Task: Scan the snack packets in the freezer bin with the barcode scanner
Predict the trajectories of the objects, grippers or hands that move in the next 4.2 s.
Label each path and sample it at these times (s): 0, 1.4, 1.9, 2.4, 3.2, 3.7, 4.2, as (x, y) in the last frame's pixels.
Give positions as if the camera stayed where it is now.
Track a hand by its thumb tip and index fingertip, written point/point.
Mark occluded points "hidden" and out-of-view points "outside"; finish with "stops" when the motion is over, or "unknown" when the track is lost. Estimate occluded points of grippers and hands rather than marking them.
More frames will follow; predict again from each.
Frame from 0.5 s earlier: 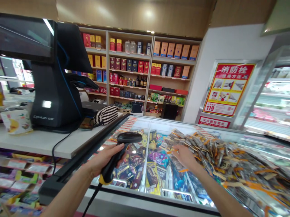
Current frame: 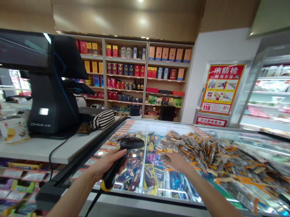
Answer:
black and yellow barcode scanner: (121, 157) (124, 156) (101, 155) (102, 155) (118, 154) (132, 143) (143, 147)
clear orange-edged snack packet: (166, 151) hidden hidden (135, 145) hidden hidden hidden
clear orange-edged snack packet: hidden hidden hidden hidden (157, 147) (161, 142) (169, 139)
left hand: (128, 150)/(128, 159) (130, 150)/(130, 156) (109, 146)/(110, 156) (110, 147)/(110, 156) (124, 147)/(124, 155) (138, 135)/(137, 141) (146, 140)/(147, 147)

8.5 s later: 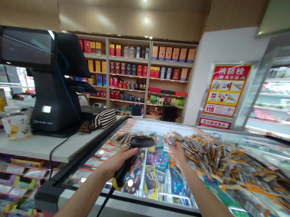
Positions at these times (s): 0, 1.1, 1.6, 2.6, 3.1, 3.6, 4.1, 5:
black and yellow barcode scanner: (130, 157) (131, 152) (125, 152) (124, 154) (122, 154) (120, 156) (123, 156) (96, 157)
clear orange-edged snack packet: (169, 142) (170, 143) (169, 143) (171, 143) (171, 143) (171, 144) (169, 143) (135, 142)
left hand: (138, 149)/(138, 158) (137, 144)/(138, 151) (132, 146)/(131, 155) (130, 149)/(128, 157) (127, 149)/(127, 156) (126, 151)/(127, 156) (129, 152)/(129, 158) (104, 148)/(105, 158)
right hand: (169, 145)/(171, 144) (170, 146)/(173, 144) (170, 146)/(172, 145) (174, 145)/(174, 142) (175, 145)/(175, 142) (174, 145)/(174, 142) (173, 145)/(173, 142) (142, 139)/(143, 137)

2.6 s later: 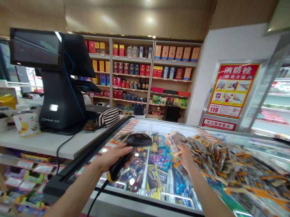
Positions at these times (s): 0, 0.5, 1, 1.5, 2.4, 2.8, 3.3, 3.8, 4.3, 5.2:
black and yellow barcode scanner: (127, 153) (125, 152) (123, 154) (127, 154) (100, 155) (88, 158) (144, 145) (204, 141) (192, 152) (184, 158)
clear orange-edged snack packet: (174, 143) (174, 143) (174, 144) (172, 143) (137, 142) (126, 137) hidden hidden hidden hidden
clear orange-edged snack packet: hidden hidden hidden hidden hidden hidden hidden (181, 153) (154, 135) (147, 132)
left hand: (133, 148)/(131, 156) (131, 148)/(130, 154) (129, 150)/(130, 154) (132, 150)/(132, 157) (108, 147)/(109, 156) (96, 148)/(97, 158) (142, 133)/(148, 144) (188, 161)/(182, 153) (152, 136)/(152, 136) (144, 135)/(143, 134)
right hand: (177, 145)/(177, 142) (177, 145)/(177, 143) (177, 145)/(177, 142) (175, 145)/(175, 142) (144, 138)/(146, 136) (129, 134)/(136, 133) (154, 139)/(148, 137) (204, 136)/(198, 135) (190, 143)/(184, 143) (182, 147)/(178, 151)

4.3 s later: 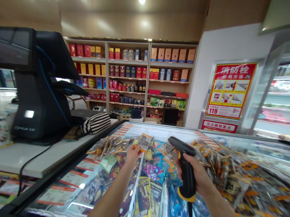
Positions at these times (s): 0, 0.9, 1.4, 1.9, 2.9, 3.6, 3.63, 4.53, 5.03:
black and yellow barcode scanner: (186, 167) (176, 174) (201, 157) (199, 158) (186, 170) (193, 165) (193, 165) (201, 162) (197, 164)
clear orange-edged snack packet: (145, 143) (138, 139) hidden hidden hidden hidden hidden hidden hidden
clear orange-edged snack packet: hidden hidden hidden hidden (150, 144) (137, 143) (137, 143) hidden hidden
left hand: (142, 144)/(143, 144) (134, 142)/(134, 141) unknown
right hand: (184, 154)/(178, 153) (174, 160)/(170, 164) (198, 147)/(195, 149) (197, 147)/(196, 150) (183, 155)/(178, 160) (190, 153)/(185, 158) (190, 153)/(185, 158) (198, 151)/(193, 153) (195, 151)/(190, 155)

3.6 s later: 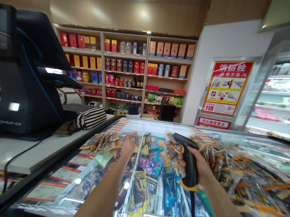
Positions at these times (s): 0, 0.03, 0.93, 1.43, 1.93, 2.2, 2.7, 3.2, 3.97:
black and yellow barcode scanner: (189, 160) (190, 160) (197, 157) (194, 159) (180, 167) (188, 168) (213, 168) (213, 174) (198, 170)
clear orange-edged snack packet: hidden hidden hidden (162, 144) (148, 141) (147, 141) (139, 137) hidden hidden
clear orange-edged snack packet: hidden hidden hidden hidden hidden hidden hidden (170, 155) (155, 143)
right hand: (186, 148)/(181, 153) (187, 148)/(182, 153) (195, 146)/(190, 148) (191, 147)/(186, 150) (177, 151)/(172, 163) (185, 152)/(180, 159) (209, 154)/(206, 158) (208, 158)/(204, 162) (194, 154)/(189, 159)

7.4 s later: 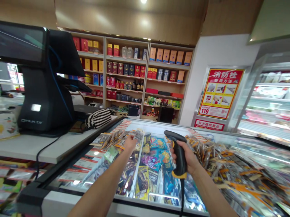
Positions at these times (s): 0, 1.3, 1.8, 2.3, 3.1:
black and yellow barcode scanner: (179, 153) (203, 160) (176, 159) (179, 157) (207, 156)
right hand: (176, 142)/(173, 146) (199, 149)/(196, 153) (173, 146)/(169, 152) (175, 145)/(172, 151) (203, 146)/(200, 150)

